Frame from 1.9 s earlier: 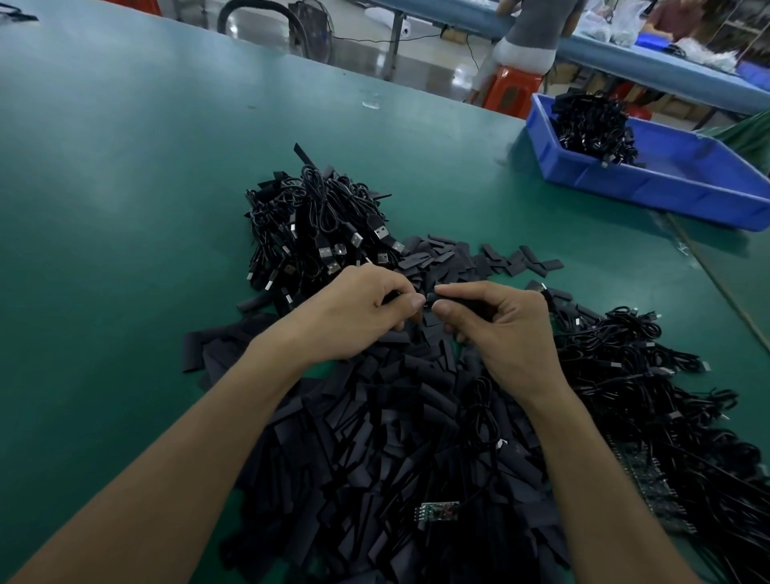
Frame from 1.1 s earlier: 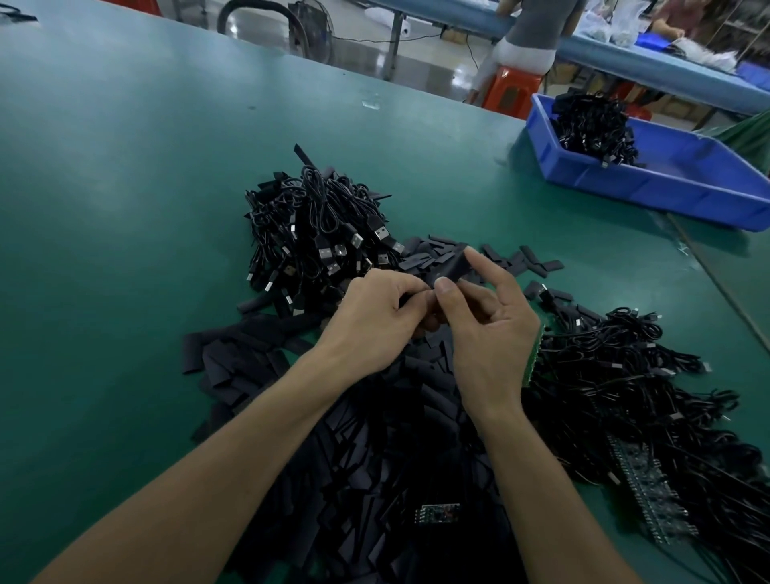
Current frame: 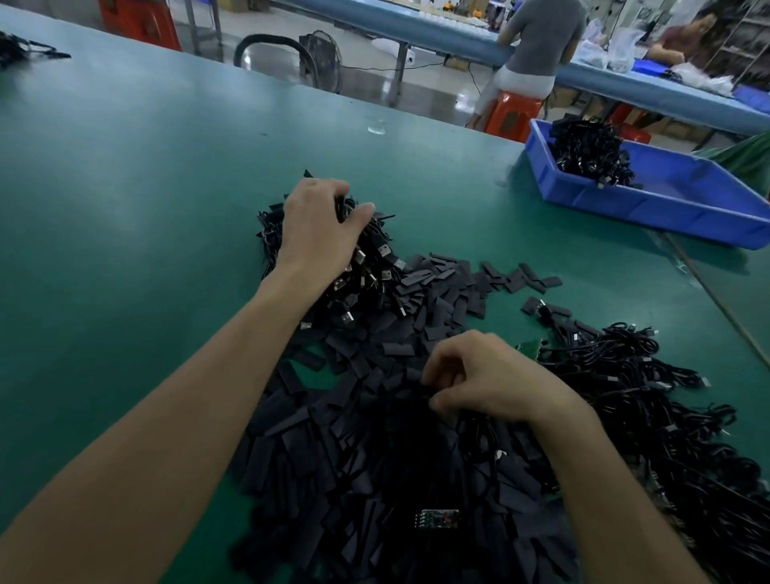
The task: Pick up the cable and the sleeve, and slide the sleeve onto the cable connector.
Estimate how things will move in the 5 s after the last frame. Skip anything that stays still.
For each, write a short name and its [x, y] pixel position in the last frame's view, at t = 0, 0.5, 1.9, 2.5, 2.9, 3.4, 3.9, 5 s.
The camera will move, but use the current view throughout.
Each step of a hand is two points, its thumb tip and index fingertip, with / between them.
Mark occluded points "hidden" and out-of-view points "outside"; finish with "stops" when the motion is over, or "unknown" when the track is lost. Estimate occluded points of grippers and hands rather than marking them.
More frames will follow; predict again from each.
black USB cable with small circuit board: [478, 446] [478, 446] [336, 201] [422, 313] [427, 298] [427, 299] [425, 301] [425, 314]
black flat sleeve: hidden hidden [459, 335] [470, 303] [483, 312] [474, 310] [470, 311] [465, 320]
left hand: [369, 201]/[346, 185] [383, 211]/[370, 205] [342, 187]/[367, 172] [407, 296]/[417, 305] [418, 289]/[422, 313] [417, 288]/[419, 323] [415, 290]/[416, 329] [425, 311]/[425, 328]
right hand: [427, 407]/[424, 389] [460, 396]/[463, 364] [455, 337]/[464, 343] [466, 305]/[463, 292] [458, 312]/[462, 290] [454, 307]/[457, 290] [445, 310]/[451, 285] [444, 321]/[442, 304]

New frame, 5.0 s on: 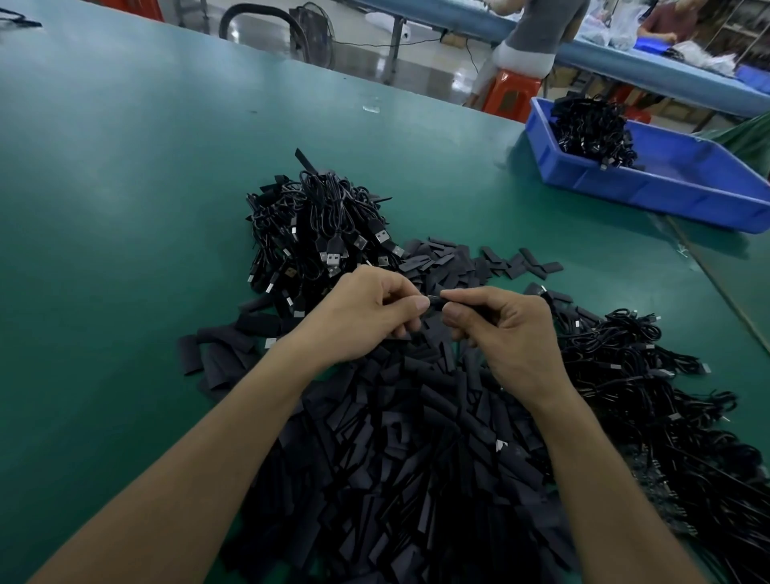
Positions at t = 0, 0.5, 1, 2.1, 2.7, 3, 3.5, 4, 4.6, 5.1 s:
black USB cable with small circuit board: [423, 301] [426, 306] [417, 303] [417, 286] [420, 286] [426, 245] [358, 187] hidden hidden hidden
black flat sleeve: [467, 308] [472, 311] [457, 289] [455, 260] [488, 239] [494, 213] [409, 186] [328, 161] stops
green circuit board panel with attached cables: hidden hidden hidden [545, 386] [545, 386] [545, 386] [545, 386] [551, 358] [528, 273] [519, 322]
left hand: [424, 298]/[424, 316] [423, 302]/[430, 317] [427, 295]/[428, 314] [429, 276]/[442, 292] [447, 301]/[438, 276] [435, 255]/[425, 230] [394, 184]/[365, 151] [411, 229]/[390, 189] [482, 263]/[482, 239] [482, 292]/[474, 283]
right hand: [444, 309]/[442, 291] [447, 308]/[445, 293] [454, 285]/[474, 267] [436, 271]/[474, 233] [482, 243]/[503, 220] [533, 241]/[550, 214] [489, 370]/[499, 324] [515, 326]/[513, 301] [561, 233]/[545, 233] [525, 265]/[526, 263]

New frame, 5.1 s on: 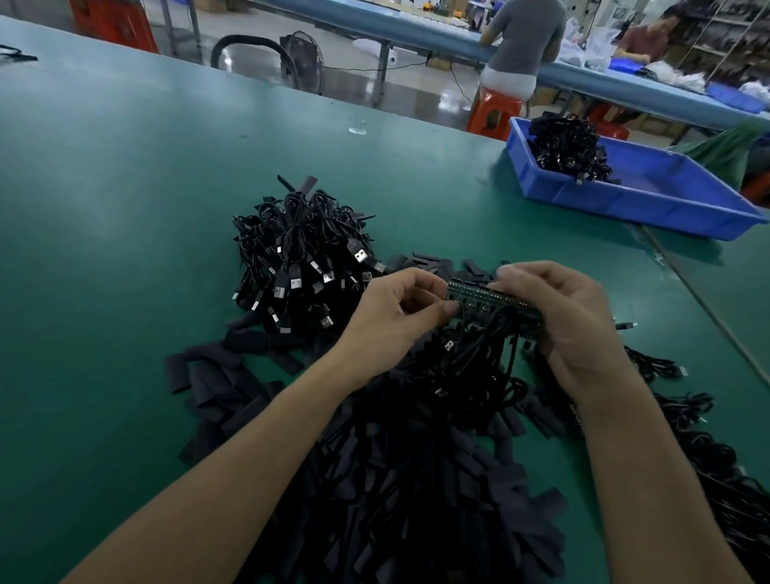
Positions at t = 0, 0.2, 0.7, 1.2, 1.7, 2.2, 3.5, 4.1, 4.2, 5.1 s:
green circuit board panel with attached cables: [487, 331] [485, 342] [474, 345] [486, 344] [496, 358] [459, 438] stops
black USB cable with small circuit board: hidden hidden hidden [437, 323] [388, 239] [377, 275] [402, 302] [401, 304] [401, 305] [395, 331]
black flat sleeve: hidden hidden hidden hidden hidden [455, 314] [450, 287] [455, 293] [455, 293] [439, 296]
left hand: [458, 304]/[450, 296] [459, 315]/[455, 310] [455, 305]/[452, 313] [452, 276]/[463, 293] [386, 230]/[410, 201] [367, 260]/[379, 250] [399, 296]/[398, 286] [402, 293]/[401, 289] [402, 292]/[401, 289] [401, 291]/[398, 302]
right hand: [495, 278]/[496, 276] [464, 304]/[469, 296] [461, 312]/[454, 304] [482, 292]/[481, 282] [460, 325]/[468, 318] [453, 314]/[447, 310] [431, 296]/[438, 277] [437, 288]/[440, 281] [436, 290]/[438, 285] [424, 299]/[426, 289]

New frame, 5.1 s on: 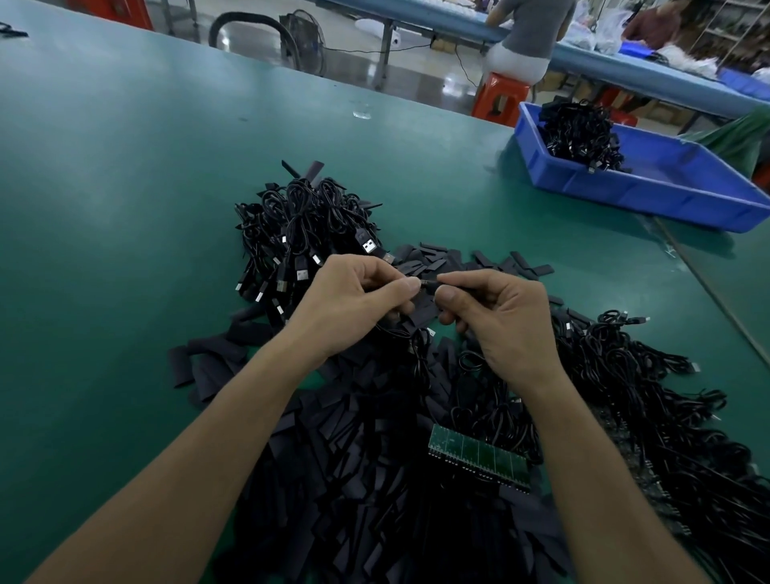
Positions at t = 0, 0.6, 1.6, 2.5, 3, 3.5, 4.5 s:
green circuit board panel with attached cables: [481, 440] [481, 440] [481, 440] [481, 440] [494, 460] [480, 341] [483, 350]
black USB cable with small circuit board: [407, 325] [406, 330] [415, 328] [365, 231] [334, 195] [294, 214] [294, 214]
black flat sleeve: [455, 289] [451, 293] [442, 267] [358, 143] [323, 153] [292, 161] [292, 161]
left hand: [413, 283]/[410, 294] [413, 294]/[414, 304] [426, 290]/[433, 299] [366, 196]/[376, 231] [337, 189]/[314, 157] [459, 297]/[454, 284] [459, 333]/[451, 330]
right hand: [437, 292]/[439, 281] [433, 295]/[433, 284] [429, 279]/[453, 244] [429, 291]/[429, 279] [414, 458]/[390, 372] [451, 300]/[452, 289] [466, 326]/[463, 318]

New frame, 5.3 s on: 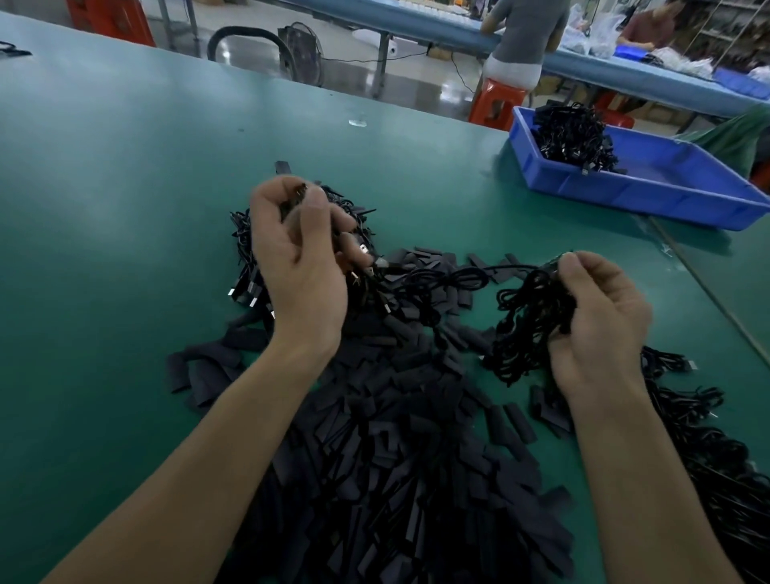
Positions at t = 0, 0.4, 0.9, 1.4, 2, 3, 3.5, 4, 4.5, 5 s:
green circuit board panel with attached cables: [532, 313] [534, 317] [434, 389] stops
black USB cable with small circuit board: [379, 271] [294, 226] [368, 265] [390, 291] [394, 286] [405, 291] [404, 292] stops
black flat sleeve: hidden hidden hidden [460, 320] [455, 284] [457, 293] [451, 293] [444, 301] stops
left hand: [314, 194]/[315, 197] [265, 170]/[279, 133] [363, 248]/[373, 240] [388, 284]/[385, 280] [383, 283]/[388, 277] [393, 286]/[399, 289] [392, 287]/[400, 291] [396, 295]/[404, 292] [403, 291]/[388, 316] [394, 301]/[399, 314]
right hand: [557, 260]/[567, 257] [530, 265]/[542, 263] [473, 319]/[464, 301] [444, 334]/[452, 315] [446, 281]/[456, 286] [433, 287]/[433, 279] [421, 293]/[426, 272] [419, 306]/[415, 285] stops

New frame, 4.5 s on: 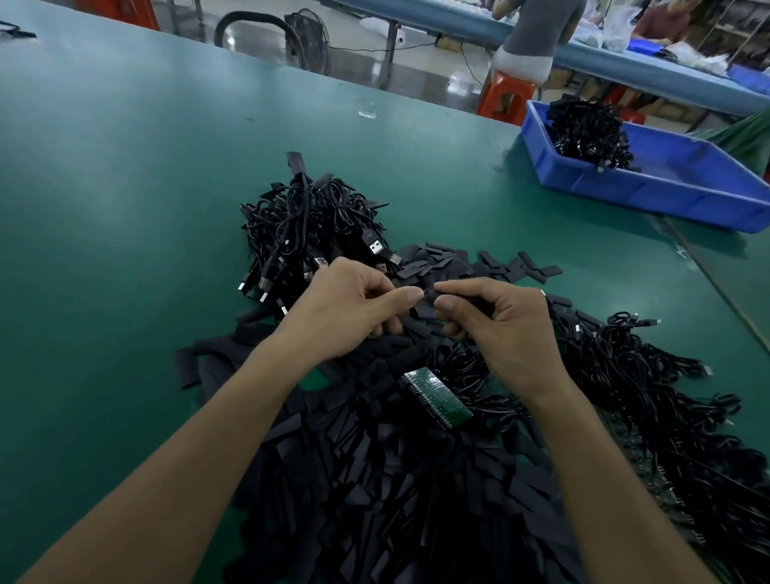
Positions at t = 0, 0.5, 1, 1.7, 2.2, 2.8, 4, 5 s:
black flat sleeve: [464, 301] [463, 299] [469, 295] [469, 300] [462, 303] [457, 300] [464, 302] [461, 268]
left hand: [420, 289]/[404, 315] [410, 299]/[415, 312] [411, 288]/[412, 308] [416, 289]/[411, 315] [418, 295]/[415, 315] [418, 295]/[415, 314] [425, 299]/[423, 324] [436, 290]/[437, 301]
right hand: [438, 301]/[434, 283] [437, 304]/[437, 279] [447, 300]/[451, 274] [443, 309]/[447, 280] [434, 306]/[437, 283] [429, 302]/[431, 282] [435, 303]/[443, 275] [460, 267]/[479, 250]

